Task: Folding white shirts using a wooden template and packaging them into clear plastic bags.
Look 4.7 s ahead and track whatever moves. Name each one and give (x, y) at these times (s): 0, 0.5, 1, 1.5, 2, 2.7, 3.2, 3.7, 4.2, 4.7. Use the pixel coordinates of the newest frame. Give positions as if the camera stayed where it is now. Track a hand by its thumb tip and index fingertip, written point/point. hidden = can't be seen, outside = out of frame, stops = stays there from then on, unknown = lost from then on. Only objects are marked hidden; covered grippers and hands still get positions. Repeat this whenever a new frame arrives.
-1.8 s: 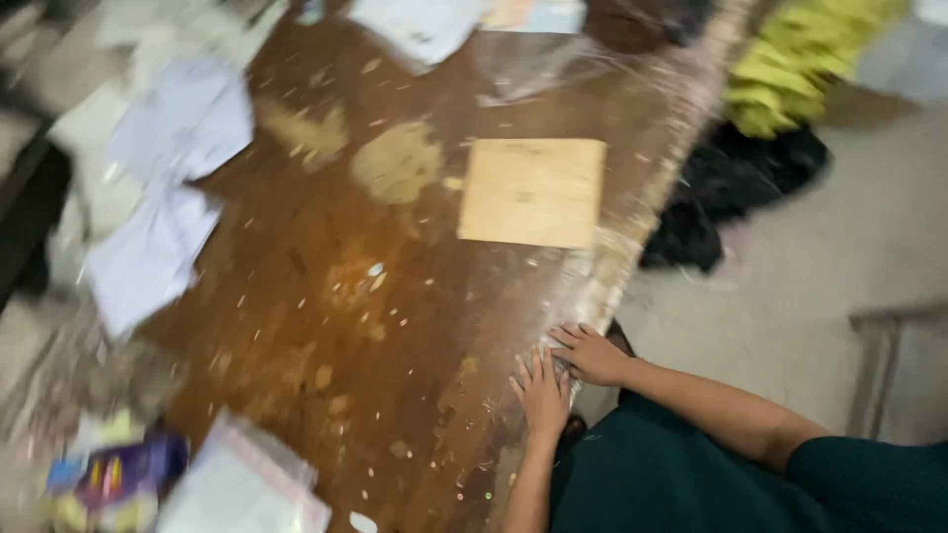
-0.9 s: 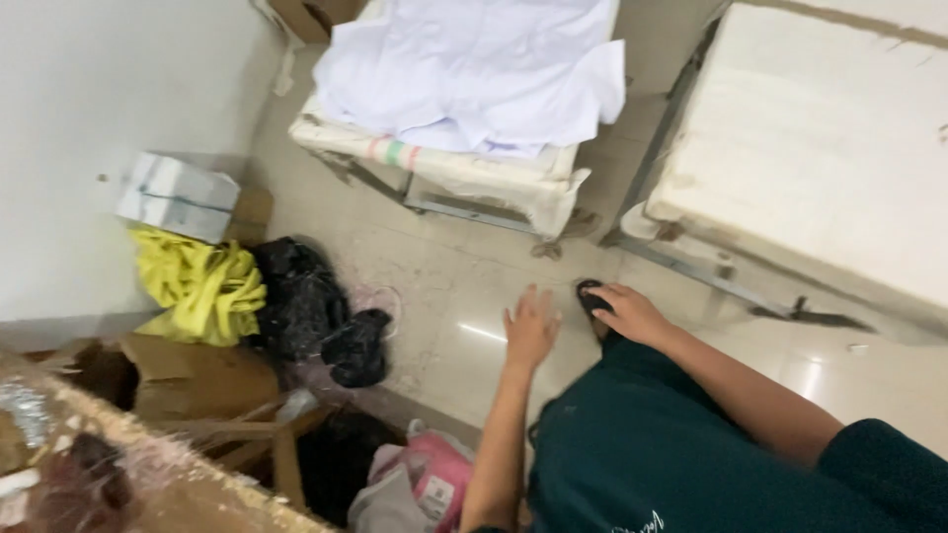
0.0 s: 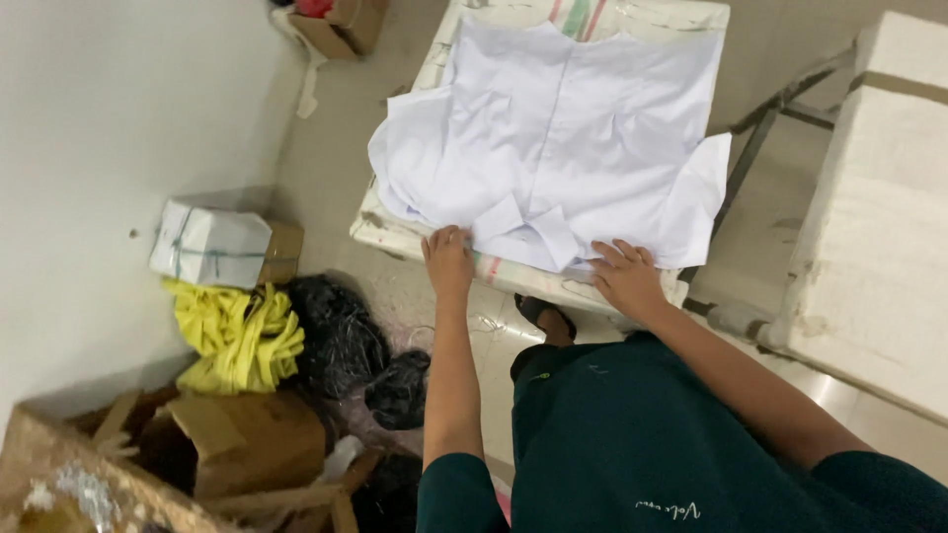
white short-sleeved shirt: (551, 141) (548, 128) (537, 153) (498, 340) (516, 506) outside outside outside outside outside
left hand: (463, 250)/(466, 237) (439, 205)/(449, 199) (400, 251)/(403, 247) outside/(406, 532) outside outside outside outside outside outside
right hand: (597, 279)/(595, 266) (593, 225)/(594, 208) (616, 263)/(611, 259) (599, 454)/(592, 446) (534, 476)/(531, 472) outside outside outside outside outside

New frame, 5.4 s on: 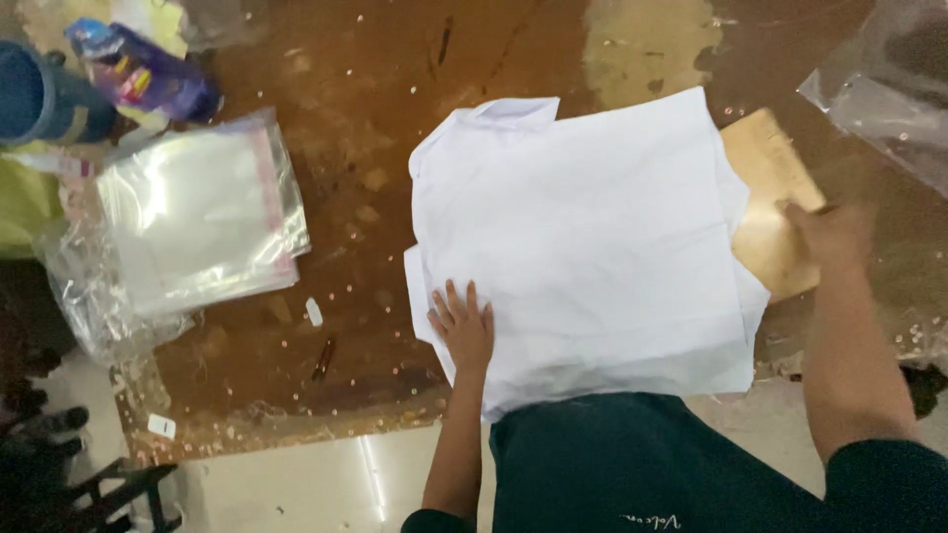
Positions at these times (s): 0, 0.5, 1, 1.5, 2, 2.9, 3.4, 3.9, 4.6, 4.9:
white short-sleeved shirt: (585, 252) (585, 280) (588, 262) (588, 262) (588, 262) (595, 275) (591, 227) (591, 223) (595, 223) (594, 213)
wooden folding template: (770, 204) (674, 128) (477, 291) (472, 287) (453, 271) stops
left hand: (486, 303)/(471, 282) (458, 363)/(448, 348) (406, 346)/(400, 332) (404, 337)/(400, 321) (406, 402)/(400, 390) (485, 427)/(466, 413) (462, 279)/(460, 258) (499, 348)/(498, 336) (497, 311)/(475, 301) (522, 276)/(499, 248)
right hand: (780, 203)/(813, 220) (753, 119)/(804, 110) (467, 251)/(465, 228) (600, 375)/(620, 347) (679, 410)/(714, 391) (734, 376)/(744, 366) (693, 284)/(728, 274) (617, 331)/(626, 298) (562, 331)/(549, 306) (538, 272)/(540, 243)

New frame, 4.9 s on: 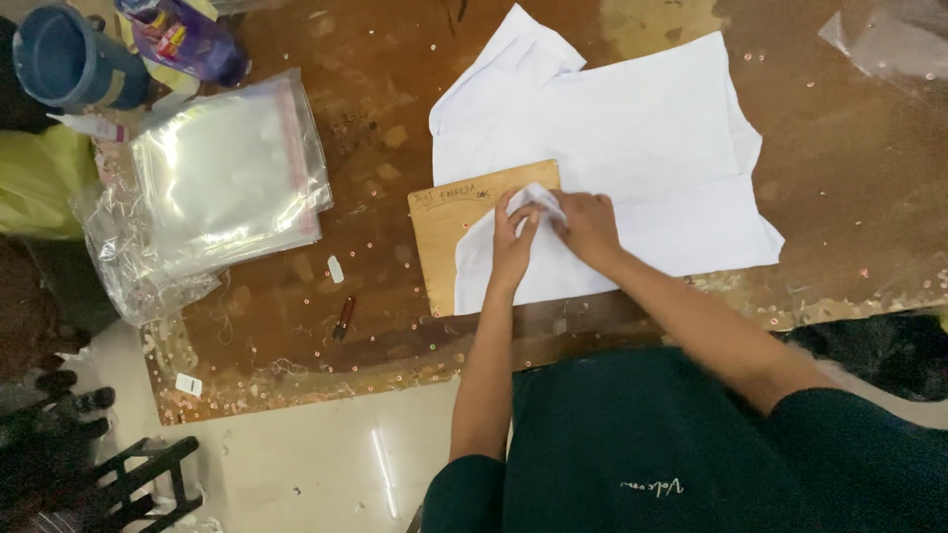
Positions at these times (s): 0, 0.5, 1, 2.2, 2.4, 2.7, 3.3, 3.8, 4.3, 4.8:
white short-sleeved shirt: (607, 170) (606, 166) (603, 177) (605, 220) (601, 222) (601, 225) (604, 221) (606, 224) stops
left hand: (536, 214)/(514, 191) (505, 264)/(501, 251) (490, 219)/(484, 213) (466, 246)/(466, 237) (461, 254)/(462, 257) (453, 261)/(460, 250) (495, 226)/(486, 216) (507, 303)/(516, 285) (526, 304)/(533, 282) (543, 314)/(543, 280)
right hand: (552, 222)/(554, 193) (559, 199)/(555, 182) (606, 197)/(613, 176) (738, 204)/(729, 194) (742, 205)/(735, 193) (745, 210)/(738, 201) (562, 183)/(575, 165) (606, 271)/(586, 254) (595, 272)/(580, 261) (593, 232)/(592, 200)

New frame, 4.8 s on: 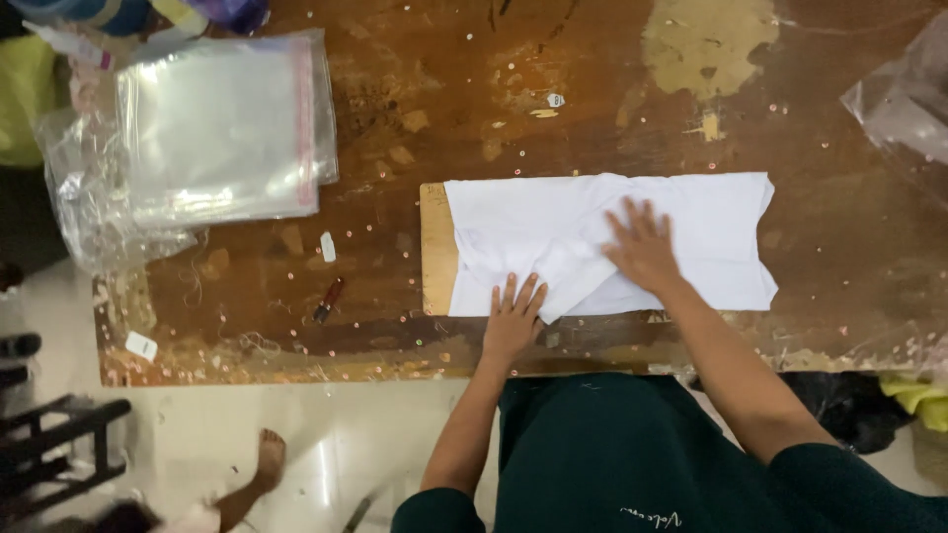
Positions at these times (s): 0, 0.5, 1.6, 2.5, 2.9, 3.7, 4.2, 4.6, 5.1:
white short-sleeved shirt: (607, 244) (620, 243) (571, 243) (517, 250) (520, 222) (541, 229) (535, 224) (536, 216) (537, 213)
wooden folding template: (437, 249) (437, 249) (437, 249) (435, 236) (586, 277) (609, 292) (587, 307) (580, 300) (591, 287)
left hand: (539, 320)/(546, 286) (604, 330)/(609, 289) (649, 311)/(656, 287) (464, 298)/(457, 309) (474, 323)/(484, 321) (525, 298)/(507, 293) (467, 261)/(462, 256) (477, 243)/(474, 240) (472, 247)/(465, 248)
right hand: (604, 246)/(607, 214) (729, 227)/(750, 194) (644, 164)/(620, 142) (506, 194)/(508, 179) (587, 178)/(580, 169) (610, 208)/(615, 199) (621, 218)/(626, 210) (622, 218)/(626, 211) (622, 280)/(623, 279)

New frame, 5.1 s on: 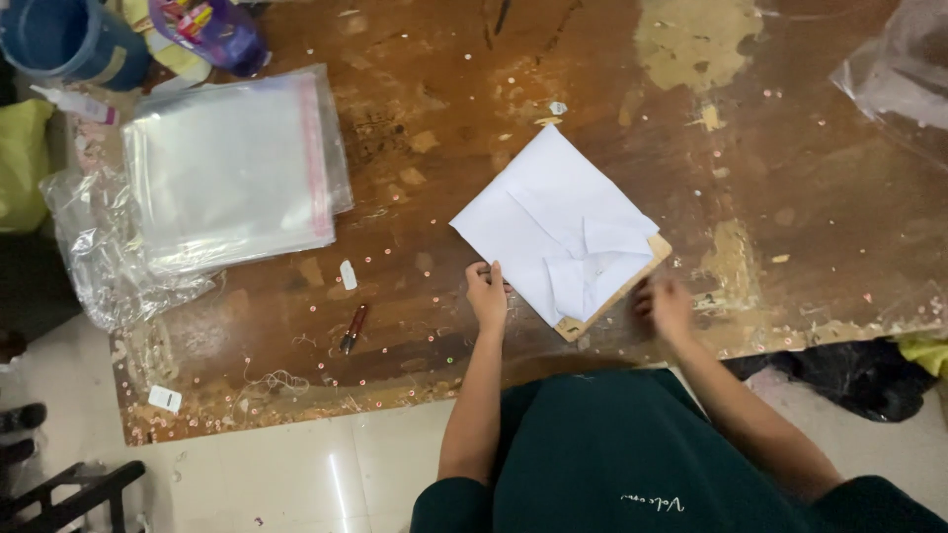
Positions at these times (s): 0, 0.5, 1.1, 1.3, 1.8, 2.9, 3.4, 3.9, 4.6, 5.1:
white short-sleeved shirt: (555, 225) (564, 222) (565, 224) (559, 259) (563, 272) (536, 242) (556, 251) (667, 278) (646, 312) (631, 291)
wooden folding template: (619, 292) (660, 295) (746, 189) (716, 141) stops
clear plastic bag: hidden hidden hidden hidden hidden (224, 160) (351, 200) (483, 300) (512, 267) (554, 244)
left hand: (494, 265)/(487, 267) (520, 281)/(523, 287) (554, 299)/(550, 314) (547, 329)/(534, 336) (538, 307)/(503, 305) (306, 205)/(303, 203) (430, 240)/(429, 243) (577, 329)/(565, 326) (573, 272)/(594, 262) (670, 300)/(678, 282)
right hand: (650, 282)/(649, 281) (694, 317)/(689, 317) (806, 251)/(806, 251) (690, 221)/(688, 210) (597, 246)/(597, 223) (525, 235)/(539, 236) (546, 242)/(560, 242) (655, 287)/(660, 275) (656, 329)/(634, 317) (634, 302)/(640, 295)

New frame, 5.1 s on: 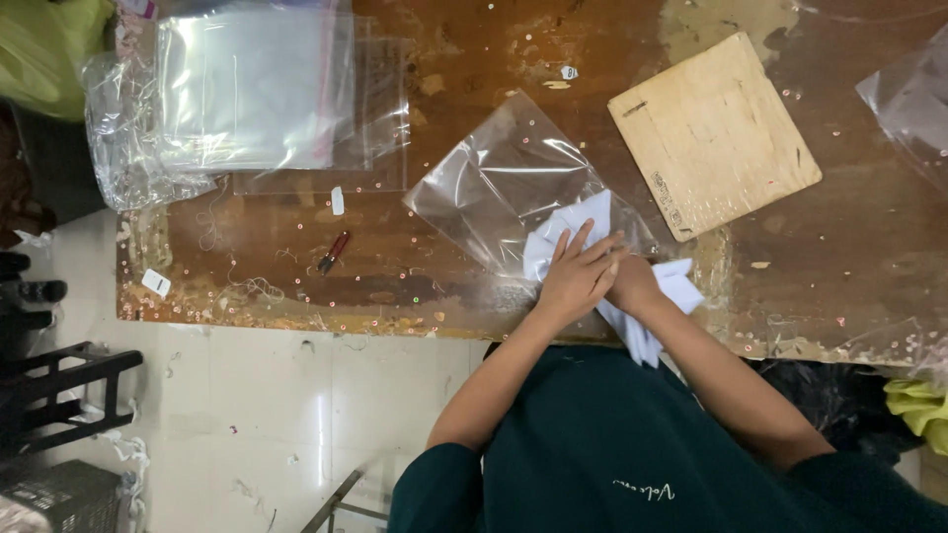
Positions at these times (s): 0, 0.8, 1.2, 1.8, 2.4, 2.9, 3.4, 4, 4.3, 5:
white short-sleeved shirt: (600, 266) (569, 213) (570, 232) (531, 180) (519, 178) (577, 139) (574, 161) (555, 159) stops
clear plastic bag: (518, 192) (538, 184) (549, 199) (535, 184) (526, 179) (577, 139) (577, 164) (559, 165) stops
left hand: (616, 267)/(631, 252) (635, 311)/(651, 294) (588, 302)/(602, 273) (565, 290)/(574, 270) (504, 254)/(485, 256) (632, 213)/(624, 184) (535, 266)/(530, 230) (519, 274)/(519, 267) (516, 286)/(522, 273) (509, 261)/(530, 271)
right hand: (599, 278)/(608, 272) (572, 224)/(581, 196) (591, 294)/(598, 254) (533, 239)/(541, 204) (586, 234)/(603, 199) (573, 233)/(555, 231) (609, 251)/(617, 248) (545, 289)/(539, 276) (529, 293)/(527, 289) (524, 285)/(525, 281)

